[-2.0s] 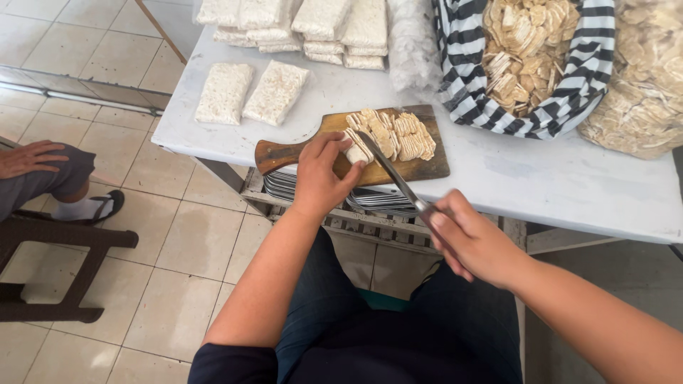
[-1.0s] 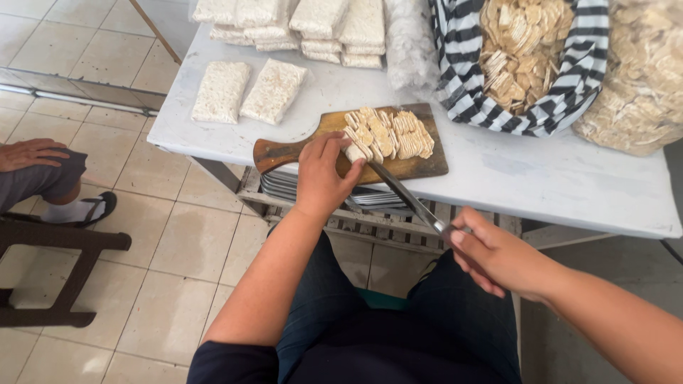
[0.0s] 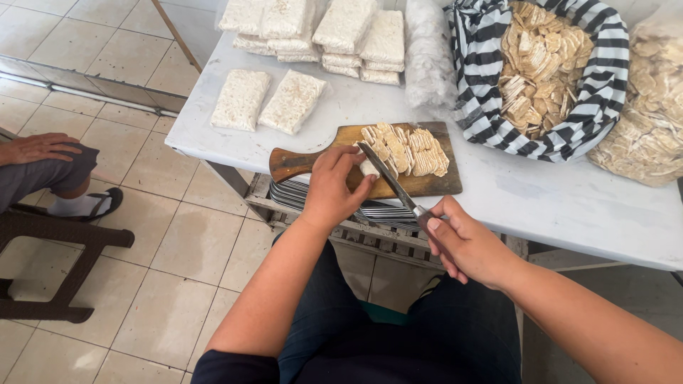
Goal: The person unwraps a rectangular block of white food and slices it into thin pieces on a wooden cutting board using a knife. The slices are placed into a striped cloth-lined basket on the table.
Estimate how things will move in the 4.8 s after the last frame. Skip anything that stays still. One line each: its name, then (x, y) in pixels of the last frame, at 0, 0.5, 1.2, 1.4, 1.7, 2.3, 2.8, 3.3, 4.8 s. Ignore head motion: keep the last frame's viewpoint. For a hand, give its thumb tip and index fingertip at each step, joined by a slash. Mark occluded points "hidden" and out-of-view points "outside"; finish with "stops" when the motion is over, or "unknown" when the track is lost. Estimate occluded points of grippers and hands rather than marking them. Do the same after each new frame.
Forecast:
knife with a wooden handle: (411, 204) (410, 208) (409, 205) (408, 205) (392, 191) (426, 217) (406, 207) (407, 213) (417, 221)
left hand: (371, 178)/(361, 158) (370, 176)/(359, 157) (368, 176)/(359, 156) (368, 177)/(359, 158) (368, 178)/(360, 159) (367, 178)/(357, 159) (365, 178)/(357, 161) (367, 177)/(358, 161) (351, 183)/(362, 169)
right hand: (431, 223)/(430, 227) (430, 223)/(432, 231) (426, 221)/(426, 225) (426, 221)/(426, 226) (404, 204)/(406, 210) (450, 234)/(450, 240) (425, 221)/(425, 228) (422, 226)/(423, 231) (438, 238)/(433, 239)

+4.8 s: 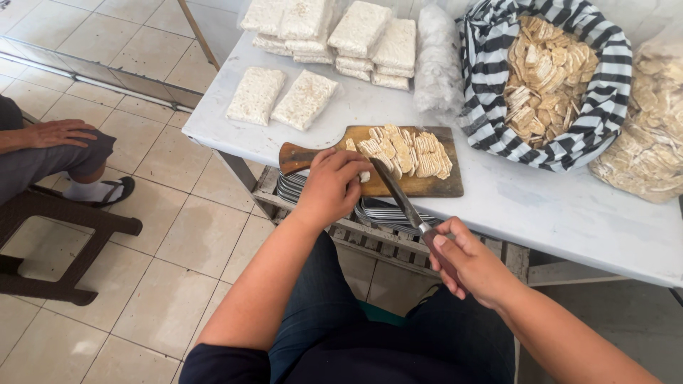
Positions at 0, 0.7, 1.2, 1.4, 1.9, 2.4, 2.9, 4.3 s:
knife with a wooden handle: (418, 222) (410, 220) (397, 211) (406, 217) (416, 225) (418, 224) (408, 215) (406, 213)
left hand: (356, 180)/(368, 167) (350, 152)/(347, 141) (363, 180)/(354, 165) (370, 183)/(362, 170) (373, 180)/(366, 170) (373, 177)/(368, 169) (372, 179)/(367, 172) (368, 178)/(366, 174)
right hand: (438, 239)/(433, 241) (427, 235)/(423, 240) (415, 228)/(411, 232) (424, 233)/(420, 236) (434, 245)/(431, 246) (435, 245)/(433, 244) (422, 230)/(422, 234) (419, 228)/(420, 233)

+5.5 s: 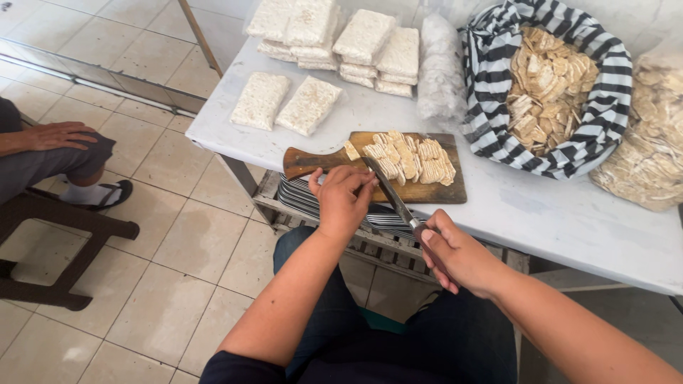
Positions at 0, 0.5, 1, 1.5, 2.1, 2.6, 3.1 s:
knife with a wooden handle: (411, 220) (442, 242) (416, 227) (409, 221) (410, 219) (404, 213) (424, 241)
small tempeh offcut: (351, 150) (351, 150) (353, 155) (365, 163) (365, 166) (364, 166) hidden
left hand: (374, 182)/(372, 181) (369, 178)/(370, 176) (358, 162)/(351, 147) (367, 175)/(365, 167) (368, 173)/(364, 171) stops
right hand: (424, 234)/(426, 239) (462, 257)/(463, 265) (436, 241)/(431, 244) (425, 236)/(421, 239) (429, 235)/(425, 238) (417, 228)/(417, 233) (441, 258)/(441, 263)

